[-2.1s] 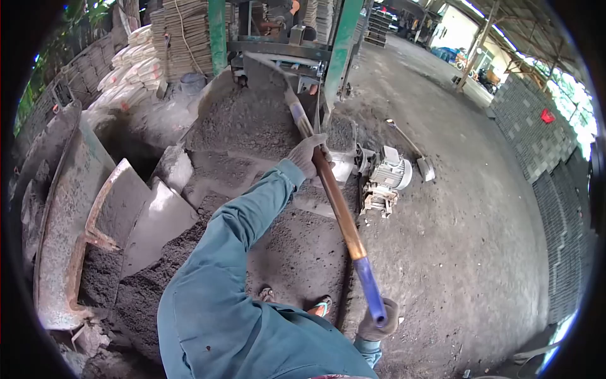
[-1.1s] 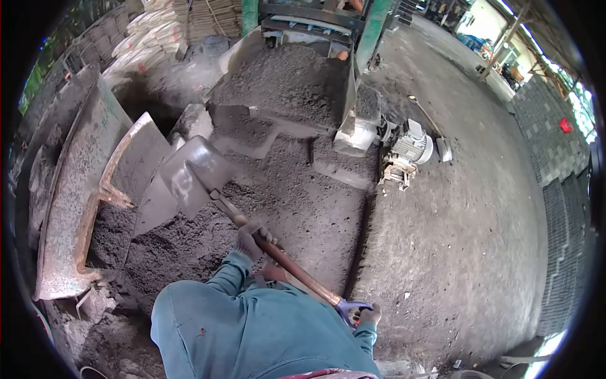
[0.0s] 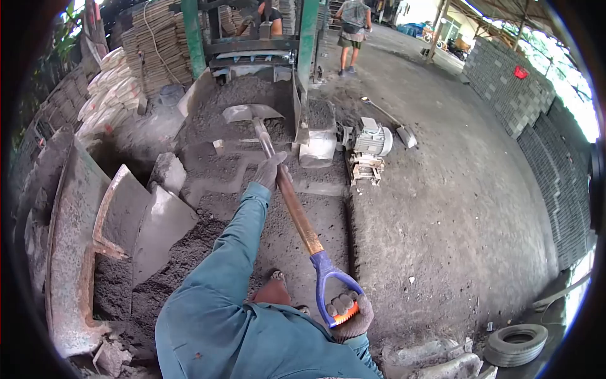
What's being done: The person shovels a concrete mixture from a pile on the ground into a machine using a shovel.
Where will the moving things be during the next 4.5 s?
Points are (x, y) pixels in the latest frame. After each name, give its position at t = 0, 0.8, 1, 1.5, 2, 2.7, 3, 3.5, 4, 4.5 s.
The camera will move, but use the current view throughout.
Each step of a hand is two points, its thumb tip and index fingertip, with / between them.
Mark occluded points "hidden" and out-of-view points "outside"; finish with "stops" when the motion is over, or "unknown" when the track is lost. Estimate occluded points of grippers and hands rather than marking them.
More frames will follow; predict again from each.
shovel with wooden shaft and blue D-grip: (283, 180) (270, 152) (264, 136) (264, 123) (285, 213) (273, 165) (260, 133) (286, 143) (233, 81) (262, 119)
left hand: (283, 153)/(283, 161) (281, 150)/(279, 155) (272, 134)/(272, 139) (269, 113)/(269, 120) (301, 217)/(297, 221) (281, 149)/(278, 153) (271, 107)/(267, 111) (275, 125)/(294, 138) (228, 97)/(245, 97) (260, 100)/(260, 106)
right hand: (365, 297)/(357, 297) (348, 264)/(345, 273) (328, 234)/(325, 243) (313, 216)/(309, 219) (331, 336)/(329, 329) (305, 286)/(297, 288) (275, 204)/(273, 205) (502, 236)/(511, 232) (262, 16)/(276, 10) (333, 181)/(334, 186)

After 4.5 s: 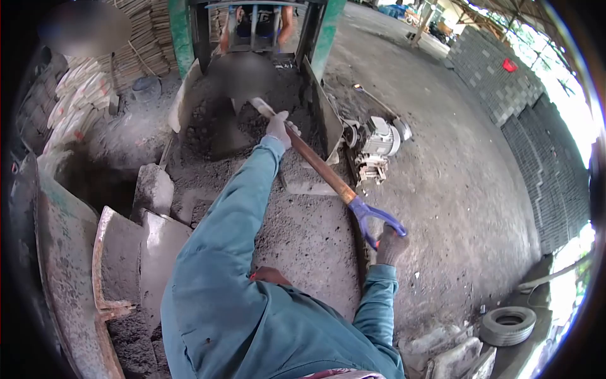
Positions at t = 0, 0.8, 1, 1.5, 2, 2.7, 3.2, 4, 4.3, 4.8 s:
shovel with wooden shaft and blue D-grip: (298, 145) (321, 195) (323, 230) (303, 328) (341, 277) (321, 336) (323, 292) (317, 265) (350, 288) (331, 312)
left hand: (286, 113)/(287, 123) (331, 184)/(329, 189) (351, 228)/(351, 230) (269, 328)/(270, 332) (336, 271)/(342, 272) (314, 331)/(318, 328) (331, 283)/(334, 286) (317, 256)/(325, 257) (355, 279)/(359, 280) (321, 308)/(325, 309)
right hand: (391, 226)/(390, 229) (406, 297)/(402, 296) (423, 291)/(421, 291) (393, 274)/(391, 266) (430, 236)/(431, 233) (377, 282)/(378, 280) (415, 284)/(413, 284) (404, 261)/(400, 257) (427, 260)/(428, 261) (375, 287)/(377, 286)

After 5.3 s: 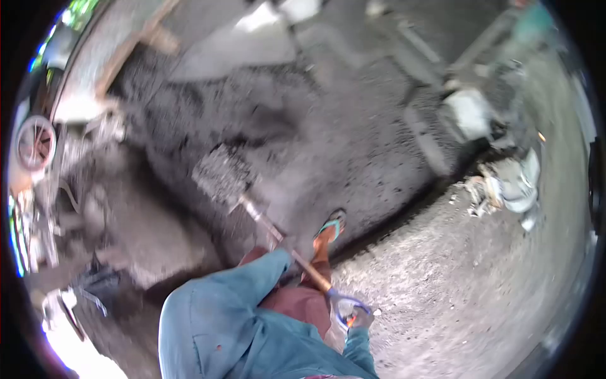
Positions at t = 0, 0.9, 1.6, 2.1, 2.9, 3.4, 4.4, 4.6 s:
shovel with wooden shaft and blue D-grip: (279, 239) (436, 70) (260, 222) (313, 258) (289, 258) (370, 128) (289, 217) (282, 209)
left hand: (292, 235)/(294, 239) (464, 105)/(450, 110) (267, 212)/(272, 216) (327, 250)/(328, 254) (307, 255)/(304, 260) (395, 135)/(388, 146) (309, 207)/(310, 207) (293, 204)/(296, 203)
right hand: (355, 307)/(360, 306) (349, 271)/(351, 270) (368, 295)/(373, 291) (389, 305)/(390, 306) (373, 324)/(376, 322) (395, 284)/(393, 285) (354, 201)/(357, 194) (333, 177)/(336, 175)

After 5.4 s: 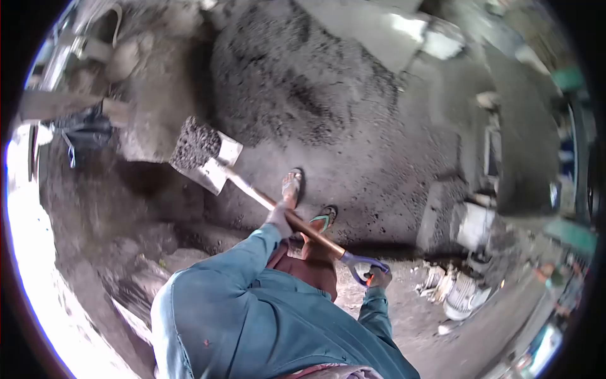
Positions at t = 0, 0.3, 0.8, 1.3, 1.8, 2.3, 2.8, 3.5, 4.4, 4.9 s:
shovel with wooden shaft and blue D-grip: (275, 208) (305, 219) (424, 224) (337, 186) (356, 176) (380, 205) (394, 146) (442, 167) (545, 173) (440, 115)
left hand: (286, 199)/(291, 206) (306, 198)/(308, 204) (453, 233)/(446, 232) (354, 174)/(349, 175) (366, 176)/(360, 183) (386, 209)/(381, 216) (395, 152)/(393, 154) (447, 207)/(439, 210) (564, 160)/(556, 165) (467, 77)/(459, 84)
right hand: (373, 268)/(377, 265) (359, 316)/(364, 316) (335, 308)/(336, 309) (315, 312)/(314, 312) (343, 290)/(342, 290) (362, 285)/(363, 288) (390, 221)/(391, 222) (324, 272)/(323, 275) (426, 259)/(431, 266) (376, 259)/(380, 263)

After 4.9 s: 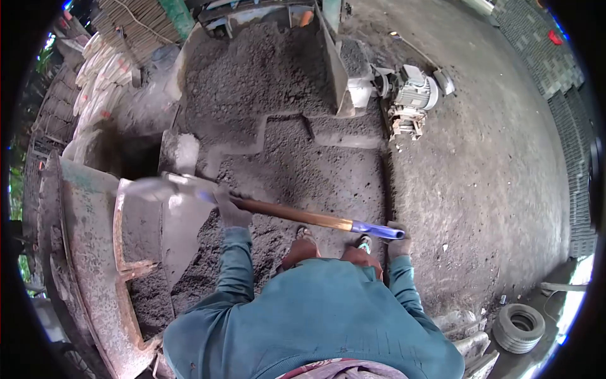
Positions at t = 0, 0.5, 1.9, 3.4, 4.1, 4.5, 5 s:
shovel with wooden shaft and blue D-grip: (260, 207) (291, 260) (311, 179) (337, 227) (311, 157) (338, 161) (251, 207)
left hand: (220, 184)/(229, 190) (246, 244)/(251, 247) (317, 145)/(313, 152) (348, 195)/(345, 202) (319, 112)/(319, 119) (315, 107)/(332, 125) (257, 149)/(316, 162)
right hand: (386, 230)/(390, 225) (414, 261)/(411, 243) (400, 330)/(392, 334) (387, 351)/(378, 353) (357, 273)/(350, 275) (458, 331)/(461, 323) unknown

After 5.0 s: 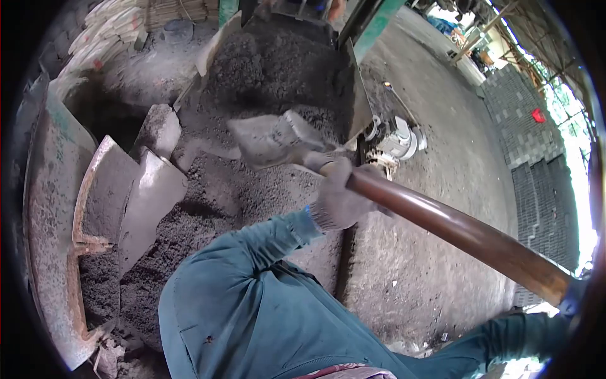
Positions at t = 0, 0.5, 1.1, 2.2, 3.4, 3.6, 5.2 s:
shovel with wooden shaft and blue D-grip: (388, 194) (335, 118) (287, 222) (276, 264) (313, 253) (374, 205) (265, 280)
left hand: (340, 154)/(384, 179) (301, 78)/(305, 89) (292, 206)/(292, 208) (269, 257)/(276, 259) (319, 237)/(319, 247) (369, 174)/(367, 184) (254, 276)/(258, 277)

